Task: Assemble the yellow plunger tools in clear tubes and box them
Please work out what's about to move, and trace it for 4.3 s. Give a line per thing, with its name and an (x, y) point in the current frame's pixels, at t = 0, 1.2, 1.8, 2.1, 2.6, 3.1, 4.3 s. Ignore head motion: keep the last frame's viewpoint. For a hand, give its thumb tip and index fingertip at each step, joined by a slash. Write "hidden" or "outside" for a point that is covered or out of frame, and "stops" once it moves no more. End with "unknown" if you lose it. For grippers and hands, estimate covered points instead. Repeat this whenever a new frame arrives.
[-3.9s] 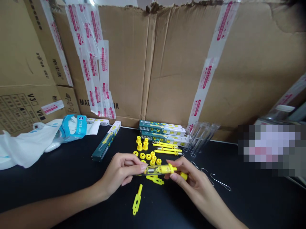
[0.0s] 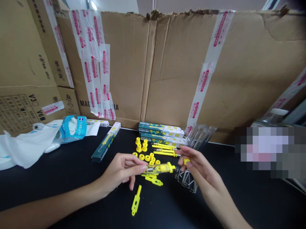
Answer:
yellow end cap: (186, 162) (176, 169) (175, 166) (175, 168) (175, 166) (174, 165) (177, 167)
left hand: (149, 168)/(146, 171) (149, 169)/(146, 171) (148, 166)/(145, 170) (148, 167)/(145, 171) (148, 166)/(144, 170) (149, 166)/(144, 172) (149, 174)/(145, 177)
right hand: (187, 159)/(180, 148) (175, 171)/(177, 169) (176, 167)/(173, 163) (175, 167)/(172, 166) (174, 168)/(172, 163) (173, 168)/(169, 161) (173, 168)/(168, 164)

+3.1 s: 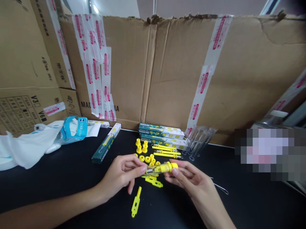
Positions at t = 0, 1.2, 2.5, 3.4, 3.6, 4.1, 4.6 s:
left hand: (149, 167)/(144, 173) (149, 175)/(145, 178) (150, 169)/(145, 173) stops
right hand: (173, 169)/(169, 163) (173, 170)/(168, 165) (178, 166)/(172, 158) (175, 168)/(171, 161) (176, 168)/(174, 161) (175, 169)/(173, 156) (175, 170)/(187, 175)

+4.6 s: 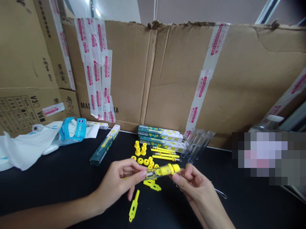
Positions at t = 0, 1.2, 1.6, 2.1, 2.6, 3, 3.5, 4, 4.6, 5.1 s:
right hand: (174, 173)/(185, 178) (173, 172)/(174, 155) (173, 173)/(176, 172) (173, 171)/(179, 173) (173, 172)/(178, 172) (173, 172)/(174, 170) (173, 172)/(170, 162) (173, 172)/(172, 157) stops

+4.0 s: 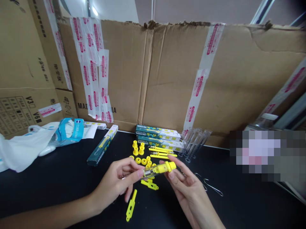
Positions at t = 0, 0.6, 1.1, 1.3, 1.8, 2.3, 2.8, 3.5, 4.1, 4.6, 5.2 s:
left hand: (146, 170)/(139, 177) (146, 170)/(140, 177) (146, 170)/(140, 177) (145, 170)/(140, 177) (146, 171)/(140, 178) (146, 172)/(140, 176) (147, 176)/(141, 176) (148, 178)/(141, 176) (148, 177)/(140, 177) (149, 180)/(139, 176) (149, 180)/(138, 176)
right hand: (169, 171)/(169, 157) (169, 171)/(169, 160) (169, 171)/(169, 158) (169, 172)/(169, 166) (169, 172)/(169, 164) (169, 172)/(168, 160) (170, 171)/(172, 167) (171, 171)/(170, 159) (170, 169)/(170, 164) (171, 170)/(167, 155) (172, 170)/(169, 158)

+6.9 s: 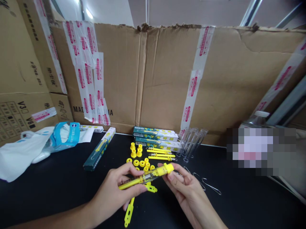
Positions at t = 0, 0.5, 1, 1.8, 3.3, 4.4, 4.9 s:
yellow plunger tool in clear tube: (145, 178) (145, 178) (145, 179) (145, 179) (145, 179) (137, 168) (135, 161)
yellow end cap: (170, 168) (170, 168) (170, 168) (169, 168) (170, 171) (154, 148) (154, 155)
left hand: (148, 187)/(138, 181) (148, 188)/(138, 181) (148, 186)/(139, 181) (147, 186)/(138, 181) (146, 184)/(138, 181) (137, 166)/(139, 162) (130, 162)/(135, 157)
right hand: (168, 172)/(168, 166) (168, 173)/(169, 172) (168, 172)/(164, 164) (168, 172)/(165, 165) (168, 171)/(162, 164) (186, 167)/(179, 165) (184, 177)/(179, 177)

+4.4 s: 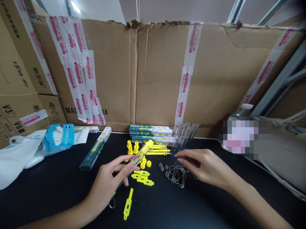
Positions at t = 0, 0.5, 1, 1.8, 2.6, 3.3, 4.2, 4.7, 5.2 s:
yellow plunger tool in clear tube: (134, 164) (132, 158) (126, 172) (120, 178) (119, 178) (119, 179) (120, 182) (120, 184) (124, 186)
yellow end cap: (150, 144) (150, 151) (150, 177) (147, 173) (147, 177) (147, 179) (148, 179) (150, 181) (153, 184)
metal wire loop handle: (176, 175) (176, 175) (177, 177) (164, 176) (179, 173) (180, 171) (149, 182) (165, 176) (165, 183)
left hand: (134, 163)/(135, 159) (127, 159)/(131, 155) (135, 176)/(139, 170) (135, 178)/(142, 171) (134, 181)/(142, 177) (136, 182)/(143, 177) (136, 181)/(142, 175) (137, 184)/(142, 178) (140, 189)/(144, 179)
right hand: (180, 160)/(174, 159) (178, 170)/(174, 169) (177, 168)/(173, 172) (164, 165)/(166, 169) (177, 164)/(182, 168) (178, 162)/(182, 166) (156, 175)/(152, 176) (166, 162)/(156, 179) (148, 188)/(164, 182)

